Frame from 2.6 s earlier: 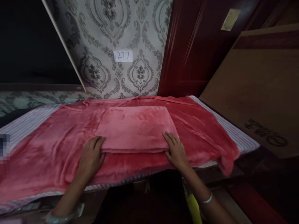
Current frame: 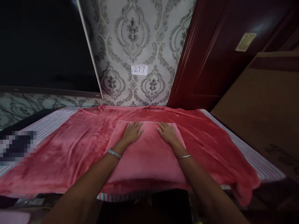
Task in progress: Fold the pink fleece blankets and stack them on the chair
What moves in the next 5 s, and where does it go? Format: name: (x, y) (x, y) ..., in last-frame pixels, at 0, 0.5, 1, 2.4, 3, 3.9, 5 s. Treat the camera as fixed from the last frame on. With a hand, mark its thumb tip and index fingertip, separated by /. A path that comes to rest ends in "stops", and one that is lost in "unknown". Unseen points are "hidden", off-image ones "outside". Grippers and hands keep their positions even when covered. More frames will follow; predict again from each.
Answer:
left hand: (142, 130)/(142, 124) (126, 124)/(124, 122) (148, 124)/(147, 120) (166, 151)/(161, 139) (123, 140)/(119, 130) (135, 124)/(132, 122) (121, 119)/(118, 125)
right hand: (158, 128)/(157, 123) (158, 128)/(157, 124) (161, 127)/(159, 123) (160, 132)/(158, 126) (161, 127)/(159, 121) (163, 128)/(161, 124) (172, 126)/(172, 128)

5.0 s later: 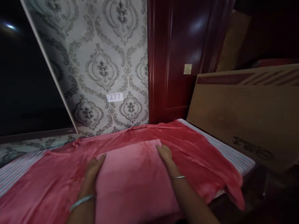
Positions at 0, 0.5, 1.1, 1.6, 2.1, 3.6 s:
light pink folded fleece blanket: (133, 177) (135, 187) (123, 139) (134, 179) (135, 179) (146, 199)
left hand: (103, 153)/(100, 161) (103, 156)/(99, 155) (83, 131)/(75, 125) outside (90, 216)/(84, 205) outside

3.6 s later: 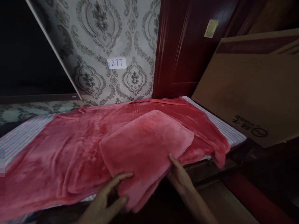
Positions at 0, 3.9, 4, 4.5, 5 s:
left hand: (125, 195)/(127, 178) outside outside unknown

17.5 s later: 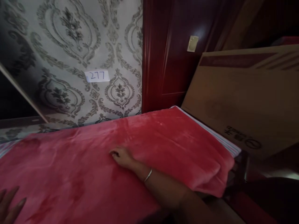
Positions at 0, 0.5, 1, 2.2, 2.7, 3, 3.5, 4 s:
dark pink fleece blanket: (110, 168) (110, 168) (125, 164) (132, 155) (132, 153) (134, 151) (137, 149) (135, 149)
right hand: (114, 155)/(107, 155) (169, 139)/(163, 135) (223, 145)/(222, 145) (228, 133)/(230, 131) (226, 140)/(228, 141) unknown

